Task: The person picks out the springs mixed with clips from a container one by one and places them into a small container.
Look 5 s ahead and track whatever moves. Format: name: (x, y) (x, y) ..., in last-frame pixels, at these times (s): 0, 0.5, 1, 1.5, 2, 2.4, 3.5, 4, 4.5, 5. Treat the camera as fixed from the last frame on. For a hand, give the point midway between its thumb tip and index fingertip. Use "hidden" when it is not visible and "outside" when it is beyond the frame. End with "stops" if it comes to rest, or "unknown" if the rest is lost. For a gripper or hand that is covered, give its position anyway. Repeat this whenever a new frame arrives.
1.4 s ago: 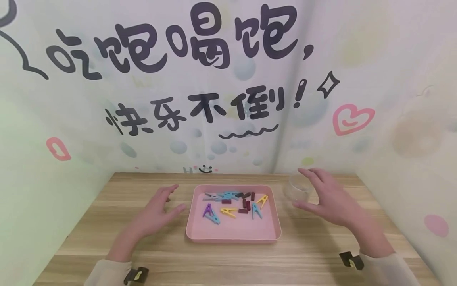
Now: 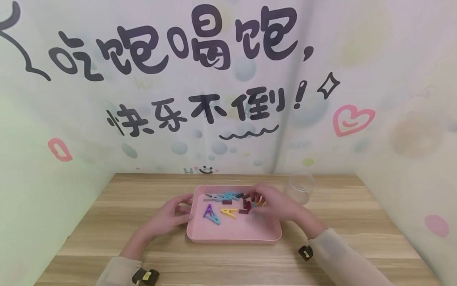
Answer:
dark red spring: (243, 211) (243, 211) (243, 211) (243, 213) (242, 213) (243, 210) (271, 190) (291, 179) (305, 173) (304, 176)
right hand: (246, 203) (242, 209) (241, 213) (243, 215) (242, 216) (243, 213) (270, 192) (289, 182) (303, 176) (303, 178)

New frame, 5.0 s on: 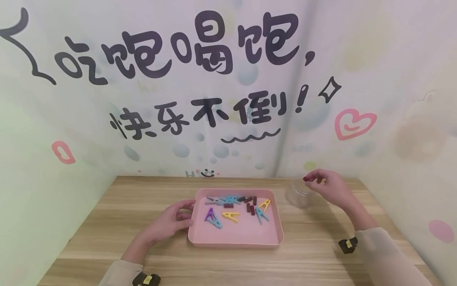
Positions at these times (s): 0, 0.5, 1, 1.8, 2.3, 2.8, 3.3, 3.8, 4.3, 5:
right hand: (304, 181) (303, 179) (298, 177) (267, 189) (256, 198) (251, 205) (250, 210) (250, 212) (250, 211) (252, 209)

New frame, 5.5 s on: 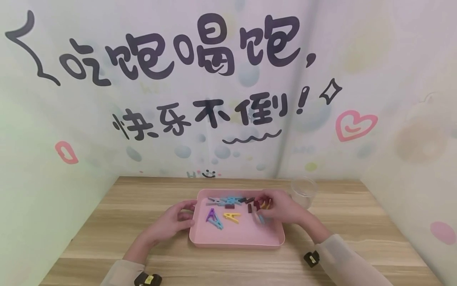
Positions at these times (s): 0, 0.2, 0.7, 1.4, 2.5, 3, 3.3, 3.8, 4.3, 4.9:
dark red spring: (257, 205) (259, 203) (268, 197) (290, 186) (308, 180) (302, 192) hidden hidden hidden hidden
right hand: (256, 208) (259, 206) (267, 199) (288, 188) (306, 182) (304, 178) (301, 177) (286, 181) (272, 186) (258, 194)

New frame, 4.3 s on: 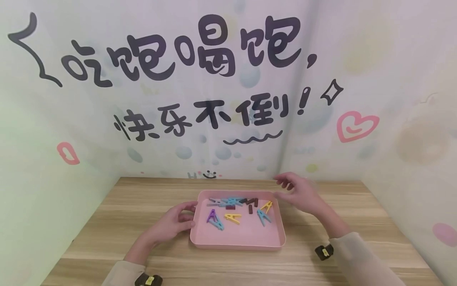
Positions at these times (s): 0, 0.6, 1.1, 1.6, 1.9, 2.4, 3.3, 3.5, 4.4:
dark red spring: (251, 210) (251, 210) (251, 210) (251, 210) (251, 210) (251, 209) (251, 209) (252, 207) (261, 202)
right hand: (273, 187) (259, 195) (252, 201) (248, 206) (248, 207) (248, 210) (247, 211) (248, 210) (258, 203)

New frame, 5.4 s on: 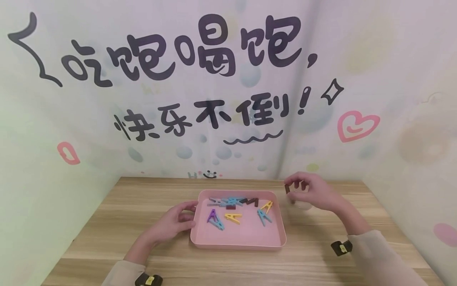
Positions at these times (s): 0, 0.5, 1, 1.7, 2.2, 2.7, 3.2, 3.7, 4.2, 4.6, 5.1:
dark red spring: (287, 188) (302, 182) (308, 181) hidden hidden hidden hidden hidden hidden hidden hidden
right hand: (285, 190) (299, 185) (304, 182) (298, 176) (280, 183) (266, 192) (260, 196) (255, 200) (251, 205) (251, 206) (250, 209)

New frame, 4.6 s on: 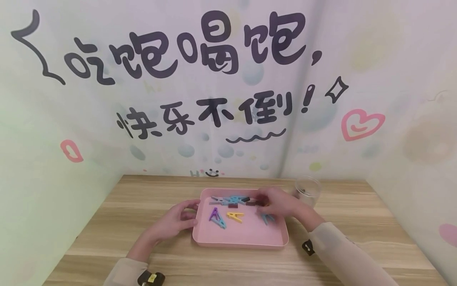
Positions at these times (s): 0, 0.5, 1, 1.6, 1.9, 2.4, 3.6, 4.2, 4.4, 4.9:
dark red spring: (259, 203) (256, 208) (255, 208) (256, 207) (260, 204) (273, 194) (305, 180) hidden hidden hidden
right hand: (254, 205) (253, 208) (252, 210) (255, 210) (259, 207) (270, 197) (302, 182) (303, 179) (299, 177) (286, 180)

